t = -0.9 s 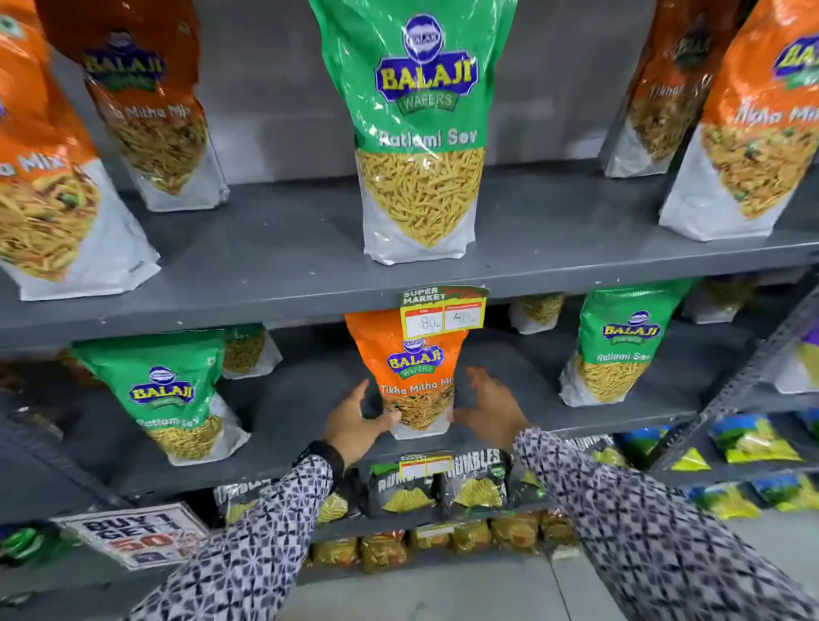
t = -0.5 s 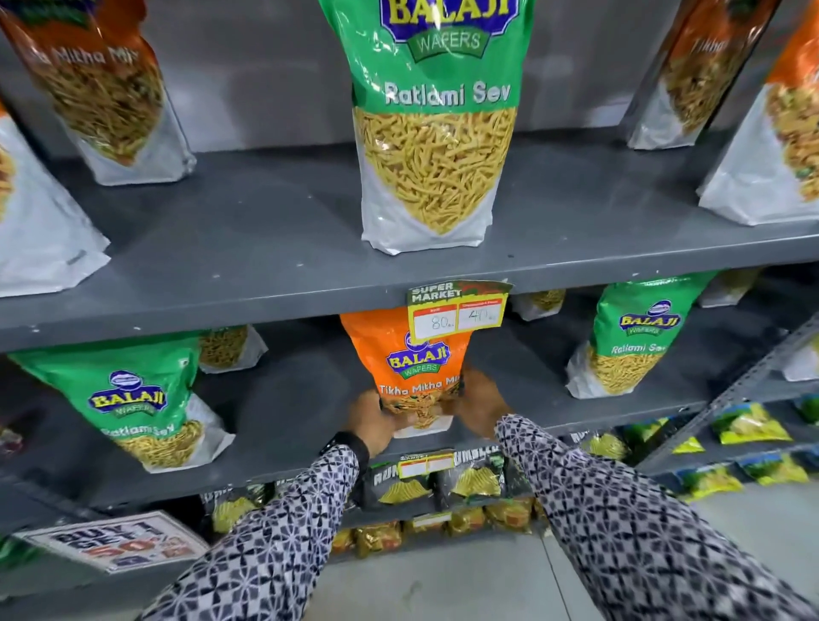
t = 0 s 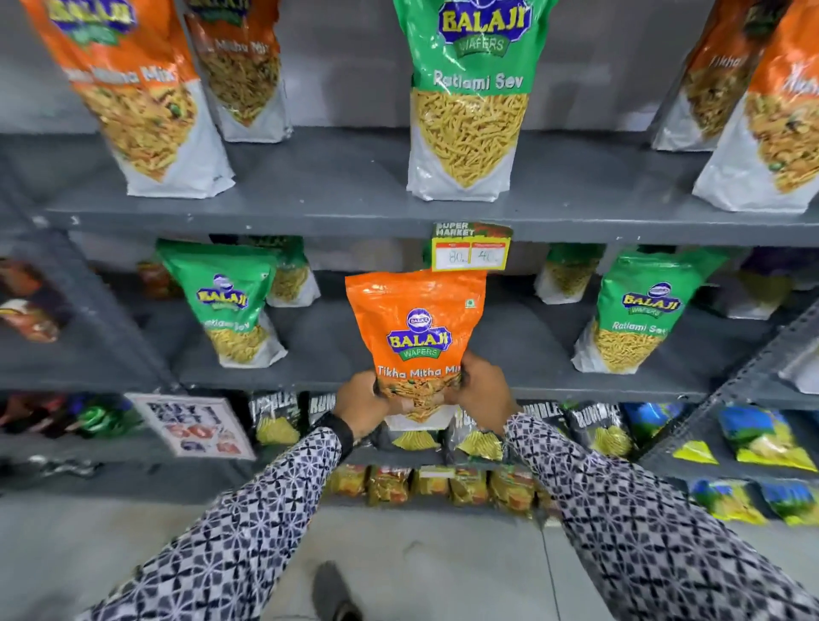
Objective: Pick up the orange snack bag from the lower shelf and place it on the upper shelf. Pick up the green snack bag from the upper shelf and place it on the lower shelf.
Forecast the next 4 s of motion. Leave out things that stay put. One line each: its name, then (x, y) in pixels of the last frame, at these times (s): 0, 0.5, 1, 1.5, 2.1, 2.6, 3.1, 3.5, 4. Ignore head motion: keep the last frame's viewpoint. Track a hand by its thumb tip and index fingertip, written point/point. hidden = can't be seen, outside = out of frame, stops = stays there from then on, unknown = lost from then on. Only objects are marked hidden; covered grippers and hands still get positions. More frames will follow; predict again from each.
orange Balaji Tikha Mitha Mix snack bag: (417, 352) (359, 248) (299, 53) (308, 65) stops
green Balaji Ratlami Sev snack bag: (472, 67) (472, 67) (472, 67) (472, 67) (477, 66) (516, 75) (448, 314) stops
left hand: (418, 406)/(404, 391) (351, 337)/(335, 308) (305, 138)/(286, 111) (309, 124)/(264, 76) (456, 142)/(439, 93) (474, 187)/(443, 117) (422, 366)/(409, 321) (426, 357)/(415, 323) (424, 354)/(408, 316)
right hand: (429, 400)/(444, 365) (389, 323)/(403, 282) (342, 118)/(352, 100) (349, 135)/(368, 80) (483, 137)/(508, 97) (518, 179)/(552, 128) (455, 366)/(478, 335) (448, 361)/(468, 332) (450, 351)/(474, 323)

